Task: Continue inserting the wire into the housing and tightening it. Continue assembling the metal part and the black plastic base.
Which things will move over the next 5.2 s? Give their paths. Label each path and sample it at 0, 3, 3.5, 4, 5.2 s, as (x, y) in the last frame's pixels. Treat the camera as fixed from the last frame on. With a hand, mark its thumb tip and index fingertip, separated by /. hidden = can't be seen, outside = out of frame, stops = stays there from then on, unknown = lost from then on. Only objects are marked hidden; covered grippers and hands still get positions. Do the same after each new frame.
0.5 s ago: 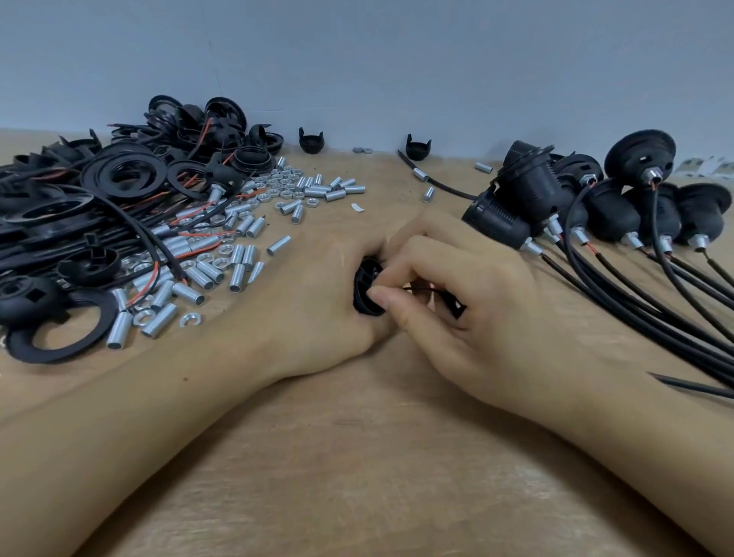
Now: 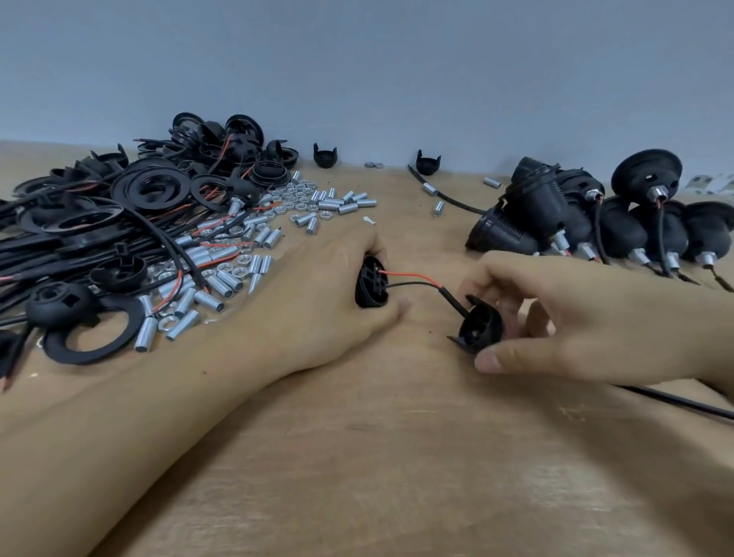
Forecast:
black ribbed socket housing: (370, 283) hidden (398, 307) (436, 202) (610, 180)
black socket cap with metal stem: (479, 326) (442, 321) (434, 318) (480, 208) (620, 207)
black two-wire cable: (674, 400) (525, 382) (502, 383) (636, 379) (667, 311)
right hand: (468, 375)/(460, 315) (449, 307)/(418, 343) (445, 301)/(398, 338) (465, 198)/(451, 200) (427, 267)/(412, 239)

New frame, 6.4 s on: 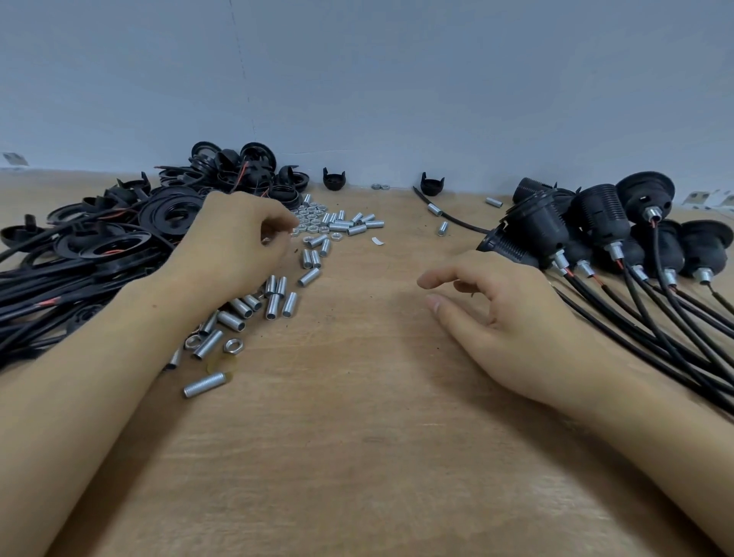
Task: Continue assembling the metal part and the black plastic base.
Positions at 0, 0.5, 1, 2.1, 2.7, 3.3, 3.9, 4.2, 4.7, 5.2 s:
threaded metal tube: hidden hidden (431, 292) (432, 271) (430, 271) (425, 274) (449, 263) (452, 262) (449, 264) (444, 272)
metal hex nut: hidden hidden (415, 289) (419, 269) (423, 270) (421, 274) (438, 262) (444, 262) (453, 264) (449, 274)
left hand: (284, 232)/(299, 220) (309, 280)/(321, 261) (415, 309)/(418, 280) (414, 269)/(421, 261) (412, 267)/(428, 262) (416, 280)/(430, 253) (391, 291)/(417, 213) (394, 290)/(413, 204) (407, 299)/(418, 219) (401, 202)/(417, 196)
right hand: (429, 297)/(417, 286) (429, 299)/(418, 288) (412, 297)/(406, 273) (437, 276)/(430, 264) (438, 273)/(446, 275) (438, 274)/(432, 279) (463, 234)/(454, 285) (463, 231)/(457, 285) (464, 229)/(458, 291) (451, 251)/(446, 290)

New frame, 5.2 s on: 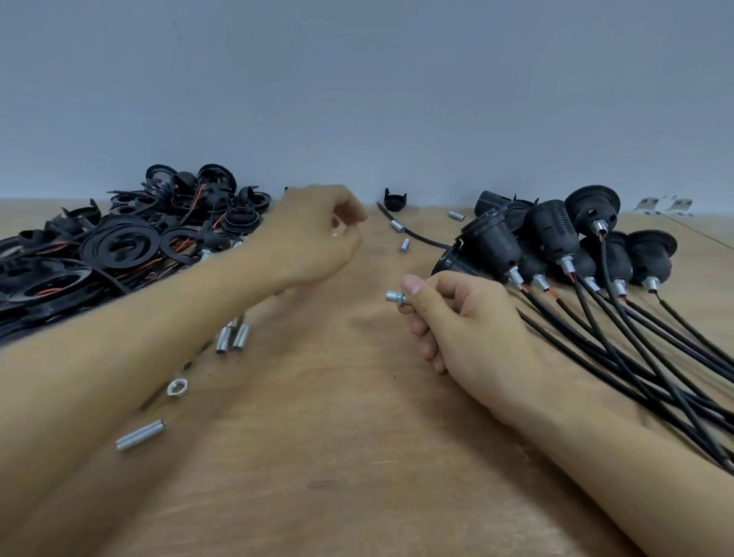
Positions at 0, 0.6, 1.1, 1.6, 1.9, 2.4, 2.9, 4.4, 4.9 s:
threaded metal tube: (397, 297) (399, 291) (400, 261) (388, 298) (389, 300) (415, 304) (401, 295) (406, 300) (407, 312)
metal hex nut: (401, 299) (404, 293) (403, 262) (386, 298) (390, 301) (415, 304) (399, 295) (397, 300) (404, 312)
black pronged plastic base cap: (395, 201) (384, 236) (370, 279) (363, 304) (366, 302) (383, 312) (371, 298) (378, 302) (386, 313)
left hand: (355, 225)/(372, 218) (395, 196)/(407, 190) (355, 267)/(373, 263) (349, 296)/(371, 279) (360, 308)/(372, 274) (392, 337)/(392, 287) (374, 316)/(378, 268) (385, 324)/(385, 276) (256, 242)/(229, 242)
right hand: (403, 275)/(400, 315) (404, 272)/(404, 308) (407, 274)/(407, 258) (394, 304)/(387, 284) (400, 291)/(397, 316) (417, 260)/(455, 341) (407, 271)/(422, 332) (406, 257)/(407, 334) (398, 281)/(415, 340)

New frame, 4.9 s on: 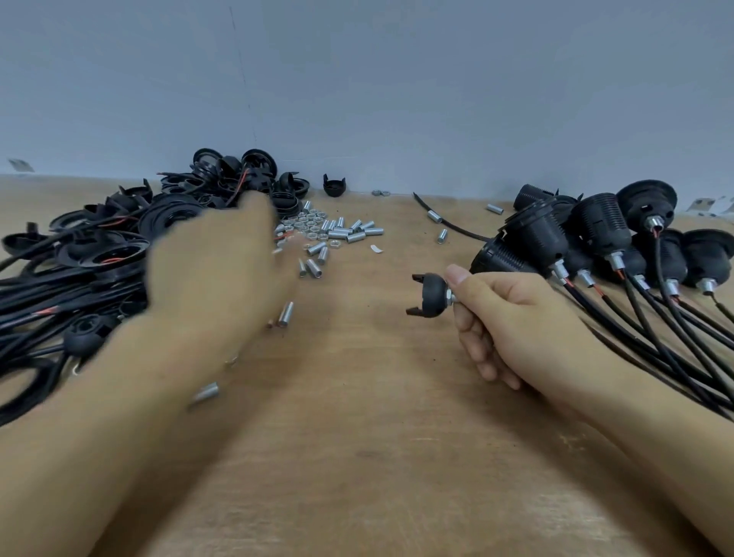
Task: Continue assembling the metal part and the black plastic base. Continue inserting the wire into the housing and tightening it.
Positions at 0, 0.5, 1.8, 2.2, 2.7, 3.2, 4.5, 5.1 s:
threaded metal tube: (452, 296) (447, 299) (440, 314) (398, 296) hidden hidden hidden hidden
metal hex nut: (448, 296) (443, 299) (435, 314) hidden hidden hidden hidden hidden
black pronged plastic base cap: (432, 295) (426, 298) (413, 313) (395, 295) (318, 254) (333, 265) (331, 260) (354, 291)
black two-wire cable: hidden hidden (467, 262) (648, 172) (498, 242) (474, 265) (470, 273) (455, 307)
left hand: (306, 221)/(278, 221) (196, 260)/(173, 266) (435, 320)/(438, 278) (436, 334)/(413, 254) (365, 266)/(336, 252) (388, 277)/(359, 266) (395, 271)/(362, 260) (417, 318)/(366, 258)
right hand: (444, 265)/(458, 325) (441, 270)/(452, 329) (468, 233)/(428, 277) (614, 177)/(603, 154) (507, 236)/(484, 231) (471, 263)/(447, 265) (470, 271)/(452, 271) (438, 300)/(437, 311)

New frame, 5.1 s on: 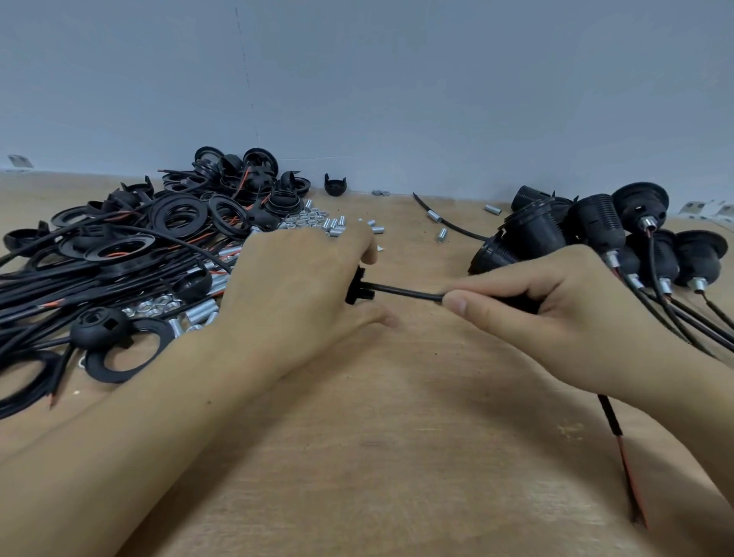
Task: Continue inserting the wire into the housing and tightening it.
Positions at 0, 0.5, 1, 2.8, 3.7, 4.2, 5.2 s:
black pronged plastic base cap: (359, 286) (418, 293) (422, 277) (526, 298) (504, 319) (491, 331) (491, 336)
black two-wire cable: (459, 301) (527, 319) (565, 254) (533, 206) (460, 250) (460, 261) (487, 272)
black ribbed socket housing: (529, 199) (529, 199) (529, 199) hidden (375, 282) (387, 299) (381, 290)
left hand: (420, 313)/(371, 254) (425, 299)/(442, 243) (454, 295)/(443, 216) (527, 209)/(545, 184) (420, 290)/(389, 259) (438, 265)/(441, 274) (406, 315)/(398, 280)
right hand: (443, 294)/(441, 306) (457, 263)/(462, 285) (436, 290)/(412, 253) (529, 218)/(516, 222) (455, 249)/(455, 259) (465, 255)/(460, 271) (443, 263)/(444, 268)

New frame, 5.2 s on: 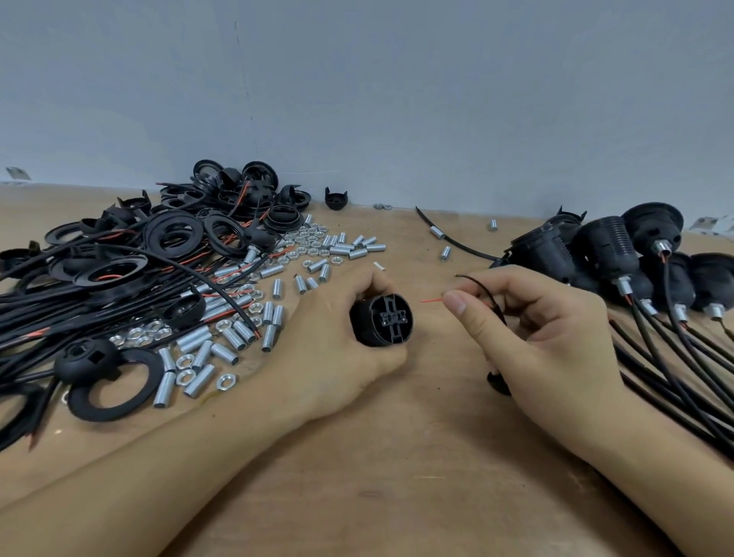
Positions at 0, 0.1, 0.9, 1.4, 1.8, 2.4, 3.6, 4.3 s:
black two-wire cable: (495, 310) (494, 317) (491, 341) (487, 337) (480, 341) (476, 343) (492, 355) (492, 346)
black ribbed socket housing: (382, 320) (388, 327) (395, 341) (402, 338) (398, 338) (398, 348) (405, 353) (404, 348)
left hand: (408, 348)/(400, 311) (415, 356)/(408, 327) (410, 365)/(432, 328) (420, 356)/(436, 326) (421, 360)/(438, 331) (423, 374)/(432, 365) (428, 380)/(439, 361) (428, 376)/(432, 360)
right hand: (447, 299)/(449, 305) (443, 305)/(444, 308) (433, 324)/(420, 328) (421, 320)/(425, 323) (416, 321)/(419, 326) (421, 319)/(417, 335) (419, 322)/(416, 334) (429, 315)/(424, 329)

